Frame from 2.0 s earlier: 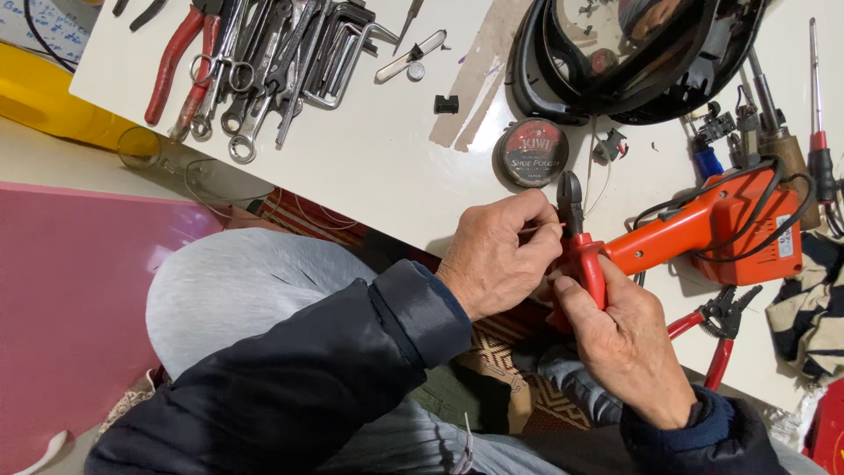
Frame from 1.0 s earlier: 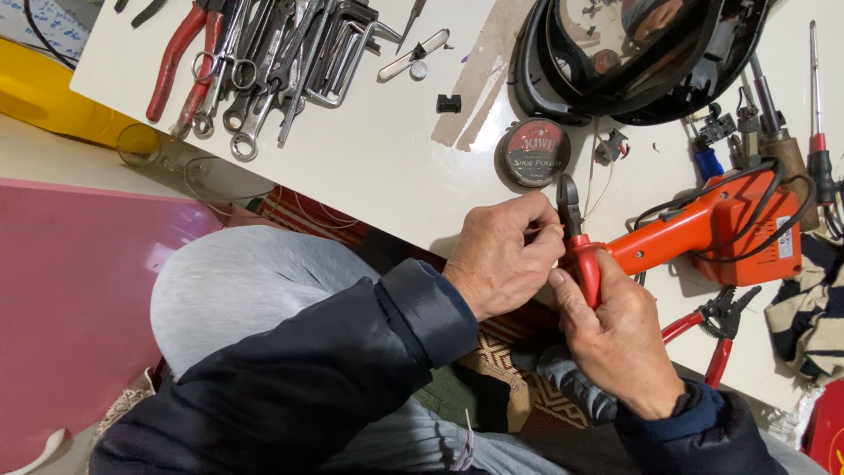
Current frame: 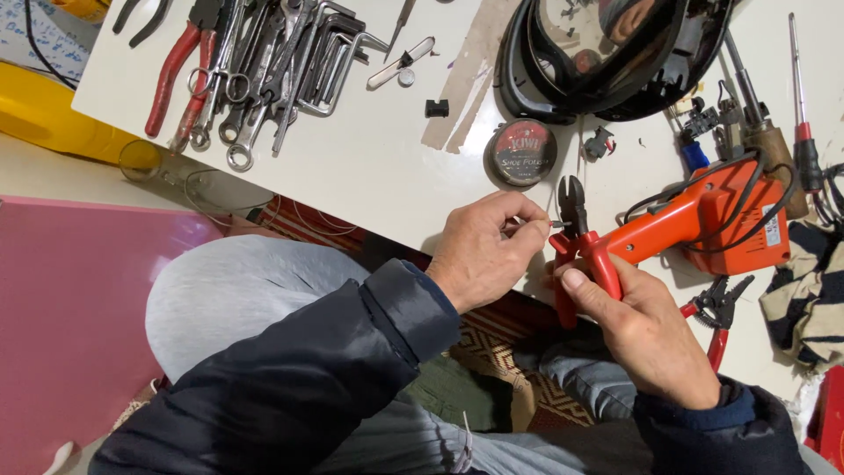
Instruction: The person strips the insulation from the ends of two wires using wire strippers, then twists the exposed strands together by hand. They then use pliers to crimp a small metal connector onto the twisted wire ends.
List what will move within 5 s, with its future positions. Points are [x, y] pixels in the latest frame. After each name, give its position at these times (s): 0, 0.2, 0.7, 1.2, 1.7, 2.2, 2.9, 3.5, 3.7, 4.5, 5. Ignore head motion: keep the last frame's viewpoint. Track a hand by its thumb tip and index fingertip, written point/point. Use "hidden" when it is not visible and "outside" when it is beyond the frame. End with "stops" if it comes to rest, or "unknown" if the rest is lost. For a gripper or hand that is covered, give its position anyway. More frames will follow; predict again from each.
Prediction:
red-handled diagonal cutting pliers: [579, 245] [578, 244] [577, 239] [582, 241] [574, 246] [574, 244] [569, 236] [568, 236] [557, 240] stops
left hand: [538, 230]/[543, 232] [546, 228]/[544, 234] [541, 225]/[550, 231] [537, 228]/[545, 232] [540, 237]/[551, 230] [542, 233]/[551, 229] [535, 223]/[544, 225] [541, 220]/[548, 206] [538, 223]/[547, 204] [535, 223]/[533, 218] [537, 226]/[531, 223]
right hand: [573, 281]/[558, 283] [572, 278]/[566, 286] [567, 273]/[567, 276] [570, 274]/[570, 274] [569, 284]/[556, 269] [574, 282]/[549, 269] [585, 273]/[557, 256] [571, 300]/[564, 279] [561, 302]/[543, 285] [550, 295]/[537, 277] [545, 295]/[533, 275]

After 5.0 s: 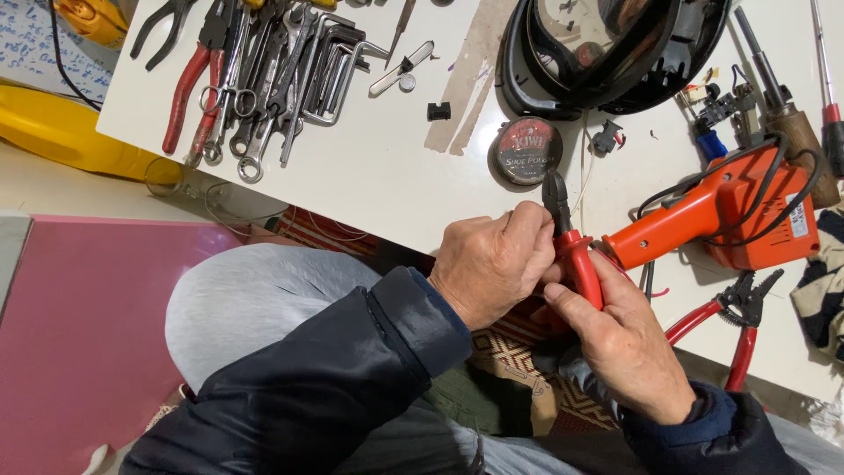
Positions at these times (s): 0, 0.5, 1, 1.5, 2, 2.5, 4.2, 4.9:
red-handled diagonal cutting pliers: [567, 241] [566, 242] [564, 244] [570, 244] [572, 245] [569, 253] outside outside
thin white wire with red end: hidden hidden hidden [550, 217] [548, 225] [549, 232] [566, 248] [575, 255]
left hand: [543, 226]/[537, 224] [538, 224]/[535, 223] [539, 229]/[535, 225] [532, 224]/[531, 223] [529, 234]/[532, 238] [532, 237]/[545, 243] [579, 259]/[589, 248] [589, 236]/[582, 236]
right hand: [556, 297]/[544, 276] [550, 283]/[552, 284] [550, 282]/[547, 276] [566, 278]/[552, 272] [567, 283]/[556, 281] [577, 291]/[551, 266] outside outside

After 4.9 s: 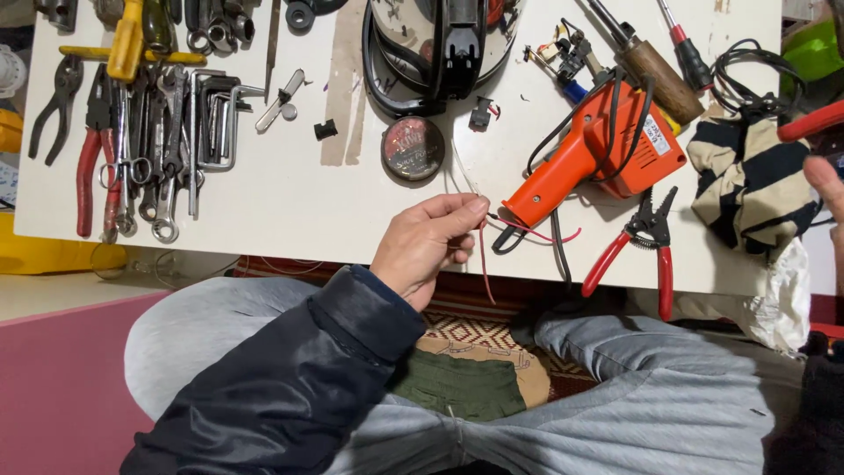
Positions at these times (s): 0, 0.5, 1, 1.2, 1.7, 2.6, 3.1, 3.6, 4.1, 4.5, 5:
red-handled diagonal cutting pliers: [815, 121] [835, 120] outside outside outside outside outside [790, 158] [714, 196] [731, 220] [731, 220]
thin white wire with red end: [480, 224] [493, 216] [502, 208] [511, 204] [509, 214] [507, 213] [467, 220] [437, 243] stops
thin white wire with red end: [496, 218] [496, 218] [496, 218] [496, 218] [496, 218] [496, 218] [496, 218] [496, 218] [510, 204] [527, 212] [520, 207]
left hand: [483, 204]/[485, 205] [487, 206]/[498, 209] [492, 201]/[501, 200] [504, 211]/[514, 198] [502, 212]/[512, 218] [499, 215]/[505, 214] [473, 248]/[466, 225] [462, 227]/[470, 204] [484, 208]/[498, 197] [508, 217]/[517, 200] [501, 210]/[515, 188]
right hand: [815, 176]/[774, 170] [828, 168]/[801, 159] unknown

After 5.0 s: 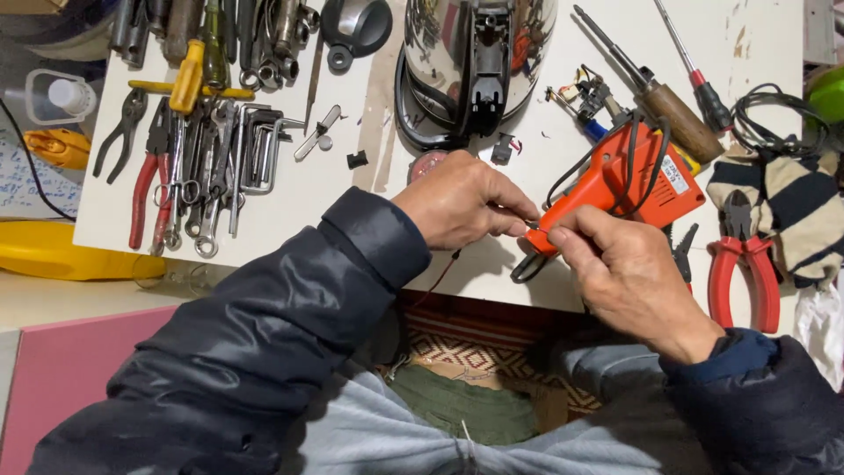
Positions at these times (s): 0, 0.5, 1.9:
thin white wire with red end: [455, 255] [461, 241] [494, 224]
thin white wire with red end: [534, 226] [506, 244] [512, 216]
left hand: [516, 228]/[531, 207] [471, 222]/[464, 232] [488, 203]/[486, 210]
right hand: [563, 239]/[566, 251] [522, 256]/[527, 245] [505, 247]/[504, 258]

